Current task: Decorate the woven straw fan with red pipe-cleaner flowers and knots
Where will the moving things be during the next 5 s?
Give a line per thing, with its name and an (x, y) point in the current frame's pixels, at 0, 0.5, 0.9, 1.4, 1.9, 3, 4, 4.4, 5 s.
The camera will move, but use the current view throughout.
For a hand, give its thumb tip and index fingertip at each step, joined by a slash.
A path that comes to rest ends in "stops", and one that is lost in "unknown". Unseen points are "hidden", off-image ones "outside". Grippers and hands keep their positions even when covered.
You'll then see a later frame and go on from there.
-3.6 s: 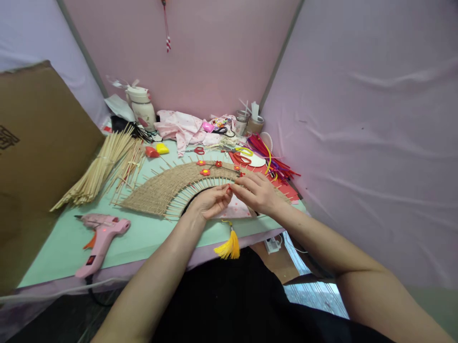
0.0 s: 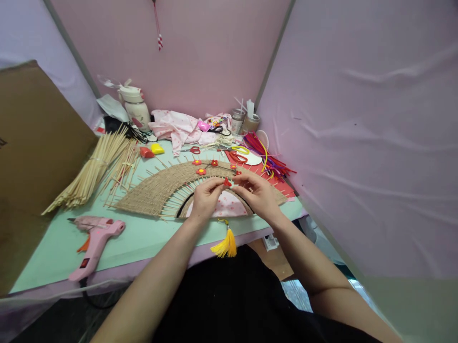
small red flower piece: (227, 183) (227, 182) (229, 186) (232, 190) (234, 192) (230, 186) (233, 185) (233, 184) (235, 187)
left hand: (227, 184)/(230, 185) (228, 184)/(230, 186) (231, 188)/(232, 191) (235, 192)/(234, 195) (236, 195)/(233, 199) (231, 187)/(230, 189) (232, 186)/(233, 189) (231, 188)/(234, 189) (233, 191)/(236, 192)
right hand: (233, 187)/(232, 180) (232, 188)/(227, 186) (233, 189)/(229, 190) (236, 187)/(234, 188) (238, 185)/(233, 185) (235, 186)/(233, 182) (236, 186)/(233, 184) (234, 187)/(232, 182) (236, 187)/(233, 187)

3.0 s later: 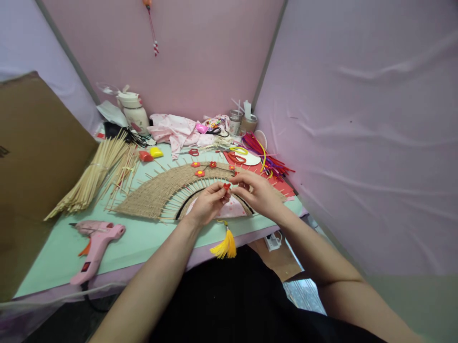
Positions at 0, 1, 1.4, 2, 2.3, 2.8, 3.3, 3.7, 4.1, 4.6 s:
left hand: (228, 188)/(227, 190) (228, 188)/(230, 191) (228, 189)/(231, 190) (230, 192)/(234, 193) (230, 190)/(232, 192) (230, 191)/(232, 193) (229, 192)/(228, 196) (229, 197)/(227, 201) (230, 196)/(229, 198) (231, 194)/(231, 194)
right hand: (232, 187)/(230, 183) (232, 187)/(229, 185) (231, 188)/(229, 184) (233, 188)/(230, 188) (233, 187)/(230, 186) (232, 190)/(230, 188) (236, 189)/(230, 185) (237, 196)/(229, 196) (236, 195)/(232, 196) (233, 193)/(235, 198)

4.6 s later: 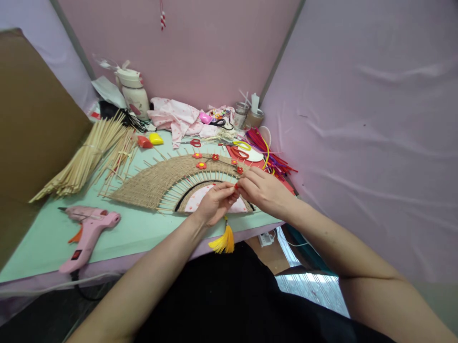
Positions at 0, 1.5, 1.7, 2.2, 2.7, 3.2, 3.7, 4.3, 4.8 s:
left hand: (236, 189)/(236, 190) (236, 186)/(238, 192) (236, 186)/(238, 190) (239, 188)/(239, 193) (239, 189)/(243, 193) (242, 190)/(244, 194) (233, 183)/(235, 184) (238, 186)/(240, 189) (238, 186)/(239, 191)
right hand: (239, 188)/(239, 193) (241, 188)/(240, 190) (240, 185)/(241, 189) (243, 188)/(244, 191) (239, 193)/(233, 183) (240, 191)/(237, 189) (238, 184)/(235, 174) (240, 183)/(237, 180) (241, 185)/(237, 175)

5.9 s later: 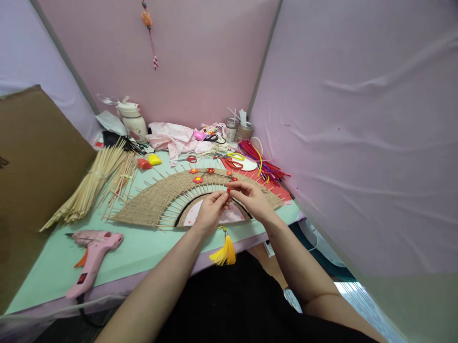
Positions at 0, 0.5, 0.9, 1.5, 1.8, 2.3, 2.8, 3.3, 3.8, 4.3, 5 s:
small red flower piece: (229, 191) (226, 196) (230, 195) (231, 196) (233, 200) (234, 198) (233, 197) (230, 195) (234, 200) (230, 194) (228, 192)
left hand: (230, 194)/(231, 195) (228, 197)/(229, 205) (231, 195)/(231, 203) (230, 197)/(234, 200) (232, 201)/(236, 204) (232, 200)/(237, 201) (231, 198)/(236, 199) (229, 198)/(232, 198) (235, 203)/(237, 205) (228, 196)/(231, 198) (229, 195)/(229, 198)
right hand: (230, 191)/(225, 187) (230, 196)/(224, 197) (232, 196)/(230, 191) (235, 195)/(230, 192) (235, 197)/(231, 200) (236, 197)/(234, 198) (237, 195)/(235, 197) (233, 196)/(231, 195) (235, 198)/(235, 200) (233, 193)/(231, 197) (236, 192)/(231, 189)

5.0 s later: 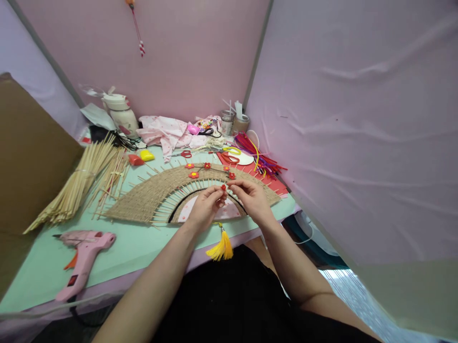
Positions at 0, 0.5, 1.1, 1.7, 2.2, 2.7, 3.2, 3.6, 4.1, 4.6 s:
small red flower piece: (223, 188) (227, 189) (227, 193) (229, 195) (232, 195) (227, 193) (224, 194) stops
left hand: (224, 191)/(225, 194) (228, 193)/(231, 192) (227, 194)/(227, 192) (227, 195)/(231, 196) (229, 196)/(234, 197) (226, 191)/(226, 188) (225, 191)/(223, 190) stops
right hand: (231, 187)/(227, 184) (230, 190)/(226, 189) (230, 191)/(230, 195) (230, 191)/(235, 199) (235, 193)/(234, 196) (231, 190)/(231, 194) (228, 192)/(228, 196) (226, 195)/(226, 199) (225, 194)/(227, 199) (228, 189)/(228, 194)

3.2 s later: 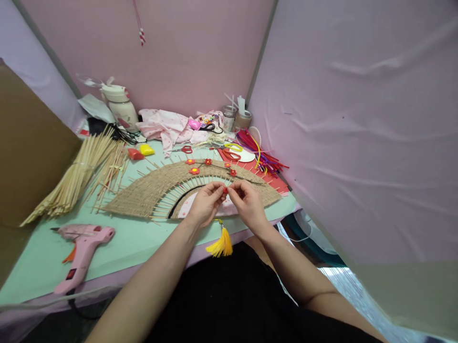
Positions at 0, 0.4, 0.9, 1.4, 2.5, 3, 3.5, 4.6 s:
left hand: (227, 188)/(225, 187) (227, 187)/(223, 188) (228, 188)/(225, 189) (225, 186)/(225, 188) (227, 188)/(225, 191) (230, 189)/(227, 190) (219, 182)/(216, 180) (224, 188)/(221, 185)

